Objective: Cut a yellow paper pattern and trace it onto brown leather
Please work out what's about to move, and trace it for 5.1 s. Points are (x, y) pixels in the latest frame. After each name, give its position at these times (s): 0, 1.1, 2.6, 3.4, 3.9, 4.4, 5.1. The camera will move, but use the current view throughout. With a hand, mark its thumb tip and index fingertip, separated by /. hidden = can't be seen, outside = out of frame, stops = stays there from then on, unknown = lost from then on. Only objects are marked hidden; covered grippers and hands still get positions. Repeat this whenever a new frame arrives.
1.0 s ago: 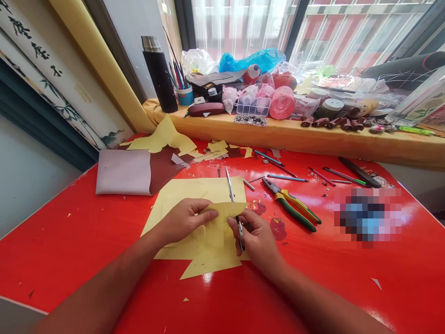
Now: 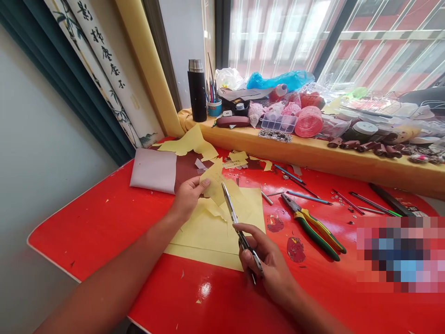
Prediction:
small yellow paper pattern piece: (214, 181) (220, 191) stops
left hand: (213, 179)/(213, 184) (223, 189)/(222, 195) (224, 193)/(220, 200) stops

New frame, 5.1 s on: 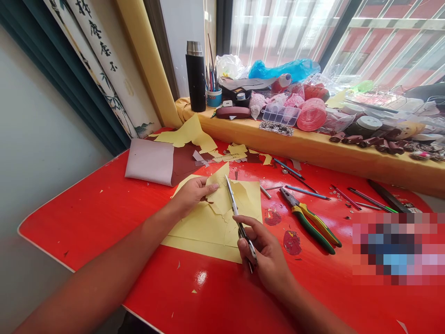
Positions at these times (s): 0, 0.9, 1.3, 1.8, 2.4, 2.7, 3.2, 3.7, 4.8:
left hand: (221, 185)/(216, 191) (216, 178)/(215, 179) (215, 176)/(214, 177) (214, 177)/(215, 178) (214, 177)/(215, 177) (213, 175)/(213, 177) (217, 186)/(215, 175) (213, 178)/(211, 175) (212, 174)/(206, 172)

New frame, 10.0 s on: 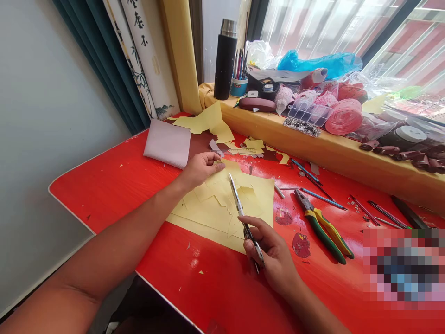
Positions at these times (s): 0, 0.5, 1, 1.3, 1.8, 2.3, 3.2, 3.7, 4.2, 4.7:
metal scissors: (243, 218) (243, 218) (242, 218) (242, 218) (242, 218) (241, 219) (241, 219) (247, 217) (252, 215) (251, 220)
small yellow paper pattern piece: (229, 173) (229, 173) (229, 174) (229, 174) (228, 174) (228, 175) (227, 172) (228, 168) (236, 170) (239, 186)
left hand: (229, 165)/(223, 165) (229, 166)/(223, 165) (229, 166)/(223, 165) (229, 166)/(222, 165) (228, 167)/(222, 165) (229, 167)/(222, 165) (228, 165)/(221, 163) (225, 162)/(217, 159) (233, 170)/(231, 169) (241, 197)/(238, 194)
right hand: (244, 235)/(236, 221) (244, 235)/(237, 221) (243, 235)/(236, 221) (243, 235)/(235, 221) (242, 235)/(236, 222) (241, 235)/(235, 221) (241, 235)/(235, 221) (248, 232)/(240, 219) (252, 227)/(244, 215) (249, 227)/(241, 215)

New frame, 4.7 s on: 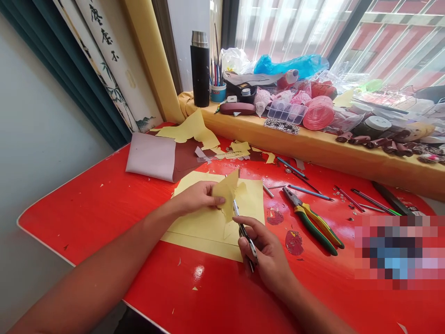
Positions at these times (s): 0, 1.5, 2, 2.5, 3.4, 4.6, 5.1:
small yellow paper pattern piece: (227, 192) (217, 177) (219, 179) (220, 182) stops
left hand: (229, 203)/(227, 200) (219, 175)/(220, 173) (224, 181)/(223, 182) (226, 186)/(223, 188) (222, 179)/(220, 188) (224, 181)/(220, 189) (224, 182)/(220, 189)

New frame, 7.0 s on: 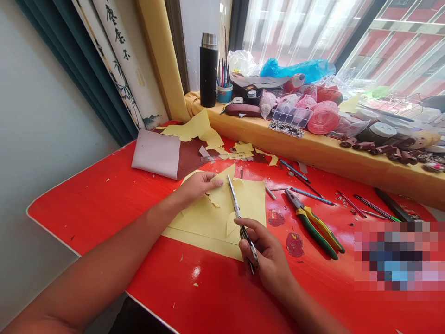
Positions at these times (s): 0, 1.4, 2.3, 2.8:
left hand: (227, 181)/(222, 188) (224, 181)/(217, 181) (222, 175)/(216, 177) (221, 175)/(215, 174)

